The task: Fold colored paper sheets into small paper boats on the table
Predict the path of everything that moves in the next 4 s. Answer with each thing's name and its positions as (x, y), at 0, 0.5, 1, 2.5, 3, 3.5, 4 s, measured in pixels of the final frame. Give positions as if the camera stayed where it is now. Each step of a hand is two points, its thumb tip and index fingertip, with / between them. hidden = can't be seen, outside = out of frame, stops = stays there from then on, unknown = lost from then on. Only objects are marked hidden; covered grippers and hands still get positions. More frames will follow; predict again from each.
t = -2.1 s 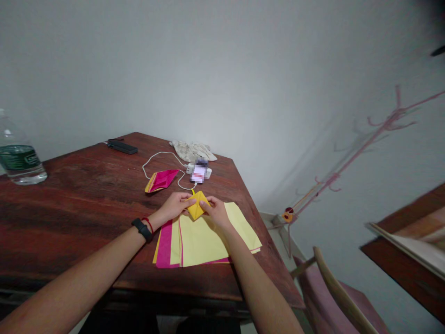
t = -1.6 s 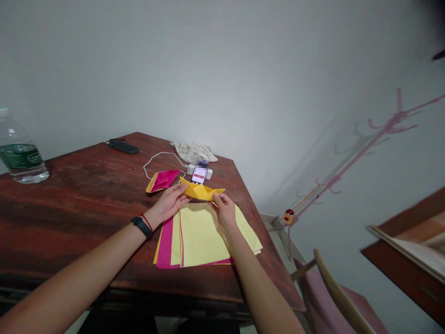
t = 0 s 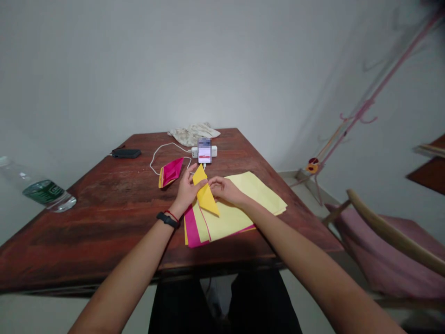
golden yellow paper boat: (204, 193) (208, 195) (208, 196) (218, 183) (216, 180) (223, 177) hidden
nested pink and yellow paper boats: (170, 173) (170, 173) (170, 173) (176, 172) (196, 174) (207, 173) (205, 177)
left hand: (208, 183)/(197, 166) (209, 184)/(202, 170) (211, 186)/(203, 170) (170, 179)/(165, 177) (186, 178)/(178, 169) (197, 175)/(197, 170) (199, 176)/(196, 168)
right hand: (208, 195)/(208, 188) (207, 193)/(207, 189) (208, 193)/(210, 193) (215, 184)/(215, 181) (211, 186)/(208, 180) (216, 178)/(213, 173) unknown

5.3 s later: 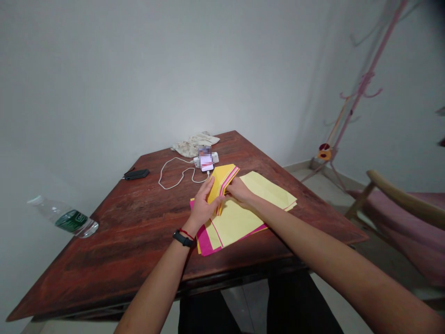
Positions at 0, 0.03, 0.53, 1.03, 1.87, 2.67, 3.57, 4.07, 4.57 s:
golden yellow paper boat: (228, 182) (228, 182) (206, 183) (171, 183) (163, 190) stops
nested pink and yellow paper boats: (219, 183) (219, 183) (199, 180) (165, 187) (156, 198) stops
left hand: (224, 198)/(217, 181) (225, 199)/(217, 180) (200, 186)/(193, 176) (169, 188)/(162, 185) (231, 215)/(226, 183) (237, 217)/(229, 183) (229, 209)/(223, 179) (227, 210)/(220, 192) (212, 198)/(213, 187)
right hand: (217, 190)/(215, 183) (217, 189)/(214, 182) (215, 187)/(212, 183) (214, 187)/(210, 188) (209, 211)/(204, 184) (208, 202)/(207, 196) (212, 190)/(211, 196) (227, 172)/(220, 177) (223, 176)/(219, 180)

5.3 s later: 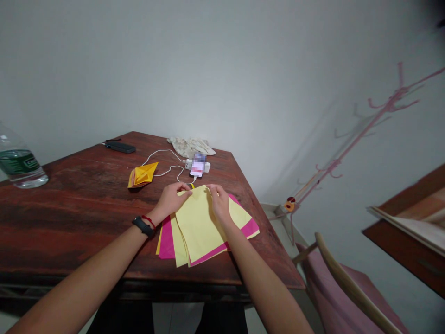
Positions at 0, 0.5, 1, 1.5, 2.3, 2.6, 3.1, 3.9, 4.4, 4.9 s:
pale yellow paper sheet: (208, 223) (205, 219) (205, 225) (210, 180) (226, 189) (218, 191) (224, 186) (217, 179) (212, 174) (201, 176)
stack of pink and yellow paper: (202, 244) (213, 228) stops
left hand: (192, 192)/(190, 193) (188, 182)/(192, 181) (196, 208)/(200, 203) (182, 185)/(182, 178) (189, 195)/(188, 184) (187, 189)/(187, 178) (191, 190)/(191, 186) (189, 186)/(187, 187) (184, 182)/(177, 182) (189, 189)/(189, 183)
right hand: (212, 186)/(206, 188) (209, 189)/(207, 190) (204, 190)/(202, 193) (223, 185)/(223, 179) (226, 184)/(224, 182) (220, 187)/(221, 183) (225, 186)/(224, 184) (224, 185)/(223, 186) (214, 187)/(222, 189) (205, 192)/(204, 189)

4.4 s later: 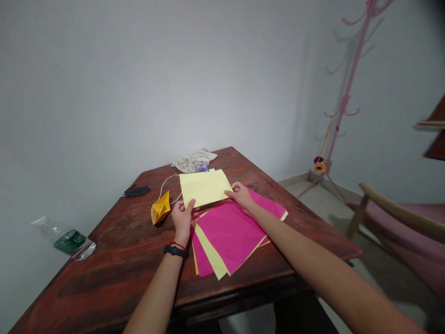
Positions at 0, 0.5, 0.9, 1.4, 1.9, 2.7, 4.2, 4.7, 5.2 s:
pale yellow paper sheet: (205, 187) (197, 195) (212, 207) (218, 200) (211, 190) (201, 189) (206, 198) (217, 222) (218, 221)
left hand: (194, 200)/(189, 203) (202, 204)/(200, 199) (207, 211)/(207, 203) (200, 206)/(196, 191) (204, 205)/(205, 205) (203, 206)/(198, 196) (198, 201)/(188, 195) (211, 216)/(212, 203) (214, 220)/(217, 211)
right hand: (224, 192)/(232, 190) (216, 200)/(215, 198) (221, 195)/(220, 194) (224, 194)/(225, 192) (227, 188)/(226, 191) (213, 207)/(210, 204) (212, 206)/(217, 192) (221, 190)/(221, 193) (223, 203)/(223, 201)

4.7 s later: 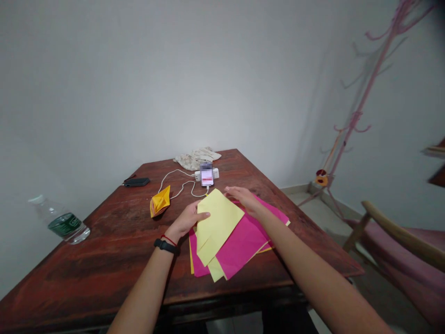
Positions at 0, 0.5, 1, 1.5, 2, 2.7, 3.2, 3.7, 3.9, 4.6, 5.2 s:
pale yellow paper sheet: (217, 222) (218, 220) (213, 216) (213, 219) (212, 220) (211, 228) (213, 225) (214, 229) (214, 229) (215, 233) (218, 238)
left hand: (212, 214)/(213, 202) (215, 220)/(217, 210) (207, 207)/(211, 203) (210, 210)/(213, 206) (208, 207)/(213, 209) (208, 204)/(212, 208) (208, 205)/(212, 209) (210, 205)/(215, 211) (211, 205)/(215, 211) (215, 211)/(215, 211) (220, 218)/(218, 206)
right hand: (225, 190)/(223, 192) (224, 203)/(225, 201) unknown

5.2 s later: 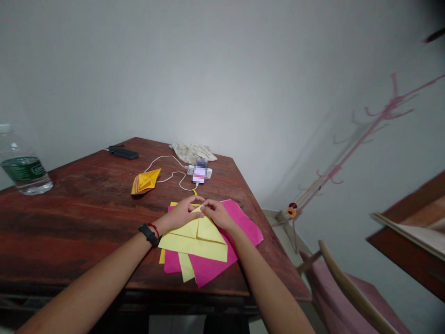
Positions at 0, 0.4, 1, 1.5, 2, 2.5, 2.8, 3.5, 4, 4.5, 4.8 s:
pale yellow paper sheet: (196, 236) (197, 237) (197, 234) (207, 226) (208, 227) (208, 229) (208, 229) (206, 230) (207, 227) (209, 231) (207, 227)
left hand: (205, 217)/(205, 205) (205, 221)/(206, 203) (204, 221)/(209, 202) (202, 230)/(207, 212) (198, 243)/(207, 219) (201, 246)/(206, 223) (201, 230)/(204, 227) (202, 220)/(198, 222) (198, 221)/(197, 221) (203, 232)/(204, 233) (202, 227)/(204, 226)
right hand: (200, 208)/(202, 213) (201, 207)/(201, 212) (202, 205)/(202, 211) (209, 200)/(208, 205) (210, 203)/(210, 205) (208, 209)/(207, 210) (209, 207)/(207, 209) (212, 236)/(208, 225) (214, 226)/(212, 225) (211, 227)/(212, 223) (210, 223)/(210, 219)

